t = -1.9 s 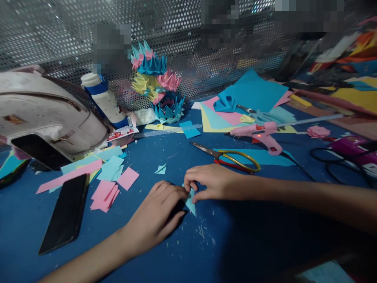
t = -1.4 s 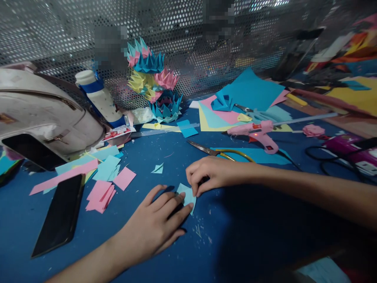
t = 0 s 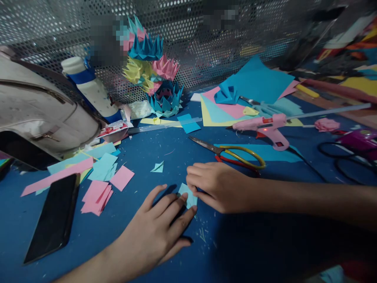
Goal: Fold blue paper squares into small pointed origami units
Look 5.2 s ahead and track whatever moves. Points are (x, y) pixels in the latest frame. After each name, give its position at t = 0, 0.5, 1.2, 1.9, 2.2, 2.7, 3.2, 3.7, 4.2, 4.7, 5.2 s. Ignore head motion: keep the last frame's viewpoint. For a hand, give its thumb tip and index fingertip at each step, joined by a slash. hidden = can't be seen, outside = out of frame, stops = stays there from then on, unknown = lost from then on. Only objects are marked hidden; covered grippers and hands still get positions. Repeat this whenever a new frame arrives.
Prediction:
small light blue paper square: (188, 197) (189, 198) (189, 198) (189, 196) (188, 196) (188, 195) (190, 200) (196, 203) (194, 197) (197, 200) (197, 201)
left hand: (194, 240)/(196, 208) (193, 250)/(198, 213) (189, 244)/(196, 209) (195, 256)/(197, 204) (197, 255)/(198, 204) (196, 253)/(197, 206) (194, 280)/(200, 220) outside/(203, 236) (196, 246)/(190, 213) (188, 242)/(194, 213) (185, 235)/(192, 210)
right hand: (194, 189)/(197, 194) (194, 189)/(198, 193) (194, 189)/(197, 192) (195, 192)/(194, 191) (197, 194)/(194, 192) (208, 196)/(199, 198) (192, 185)/(195, 186) (196, 191)/(194, 189) (205, 196)/(195, 190) (197, 200)/(198, 192) (206, 207)/(199, 192)

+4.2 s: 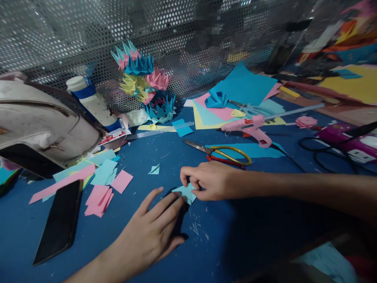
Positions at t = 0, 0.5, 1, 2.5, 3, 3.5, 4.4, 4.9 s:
left hand: (188, 236)/(184, 208) (180, 233)/(187, 208) (178, 228)/(185, 205) (187, 223)/(188, 198) (189, 226)/(187, 197) (188, 225)/(187, 198) (195, 237)/(186, 197) (194, 238)/(187, 198)
right hand: (196, 192)/(187, 187) (190, 197)/(191, 189) (198, 202)/(191, 189) (192, 183)/(199, 187) (196, 184)/(203, 190) (194, 184)/(200, 189) (196, 182)/(204, 189) (192, 185)/(200, 190)

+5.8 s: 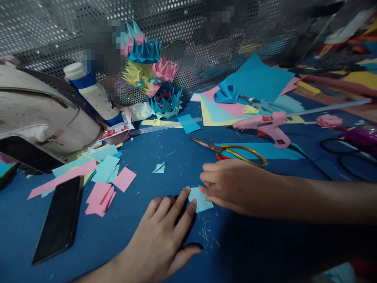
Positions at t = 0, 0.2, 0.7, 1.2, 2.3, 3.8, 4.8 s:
small light blue paper square: (200, 200) (201, 199) (201, 203) (202, 203) (194, 199) (190, 187) (192, 186)
left hand: (204, 250)/(198, 203) (201, 241)/(196, 199) (183, 206)/(192, 200) (187, 190)/(179, 204) (192, 223)/(198, 213) (188, 216)/(194, 201) (190, 218)/(200, 197)
right hand: (208, 198)/(218, 197) (209, 199)/(223, 196) (200, 193)/(204, 190) (192, 190)/(199, 191) (200, 195)/(213, 194) (197, 192)/(199, 189) (198, 191)/(194, 186)

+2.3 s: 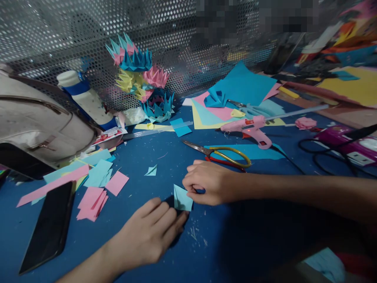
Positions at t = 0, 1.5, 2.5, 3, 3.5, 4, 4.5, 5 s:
small light blue paper square: (183, 199) (180, 187) (181, 187) (181, 187) (180, 186) (182, 190) (183, 189) (186, 199)
left hand: (179, 222)/(186, 212) (176, 215)/(183, 200) (178, 217)/(188, 196) (178, 218)/(188, 197) (176, 216)/(191, 198) (184, 219)/(192, 200) (193, 233)/(195, 202) (198, 263)/(188, 213)
right hand: (188, 195)/(200, 194) (186, 193)/(188, 189) (187, 191)/(183, 186) (184, 189)/(184, 187) (183, 184)/(175, 179) (176, 186)/(175, 185) (184, 184)/(182, 184) (191, 194)/(196, 195)

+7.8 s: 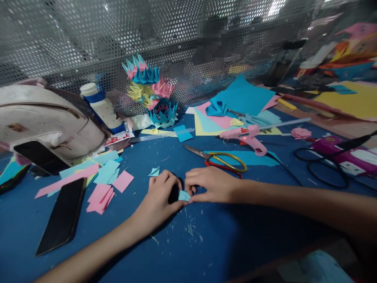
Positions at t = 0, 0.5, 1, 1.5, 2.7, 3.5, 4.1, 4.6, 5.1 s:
small light blue paper square: (184, 197) (183, 194) (182, 189) (184, 192) (188, 189) (186, 198) (185, 190) (190, 200) (184, 193)
left hand: (184, 200)/(182, 190) (184, 195)/(182, 194) (185, 190)/(179, 193) (183, 194)/(184, 191) (185, 194)/(183, 196) (183, 190)/(178, 186) (188, 190)/(181, 188) (187, 192)/(182, 196) (182, 186)/(178, 184)
right hand: (190, 202)/(192, 196) (187, 196)/(189, 194) (184, 192)/(191, 196) (189, 191)/(197, 198) (190, 188)/(203, 195) (185, 195)/(185, 191) (186, 193)/(191, 187) (189, 206)/(192, 194) (191, 207)/(186, 188)

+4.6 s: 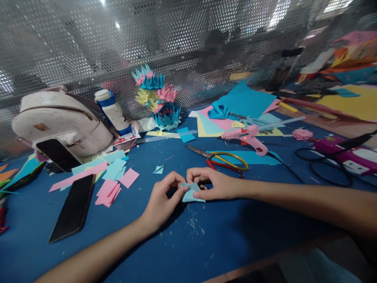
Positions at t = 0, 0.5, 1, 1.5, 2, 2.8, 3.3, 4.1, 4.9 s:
small light blue paper square: (192, 193) (187, 186) (185, 181) (184, 186) (185, 189) (188, 195) (190, 199) stops
left hand: (189, 185)/(185, 189) (185, 179)/(181, 178) (188, 183)/(182, 183) (177, 186)/(183, 189) (183, 181)/(182, 180) (182, 180)/(182, 187) (183, 184)/(183, 188) (178, 196)/(187, 197) (177, 206)/(188, 202)
right hand: (192, 197)/(194, 188) (193, 197)/(188, 182) (188, 184)/(191, 187) (188, 187)/(190, 177) (187, 187)/(190, 178) (188, 184)/(190, 185) (190, 186)/(189, 188) (195, 194)/(190, 200) (195, 200)/(190, 203)

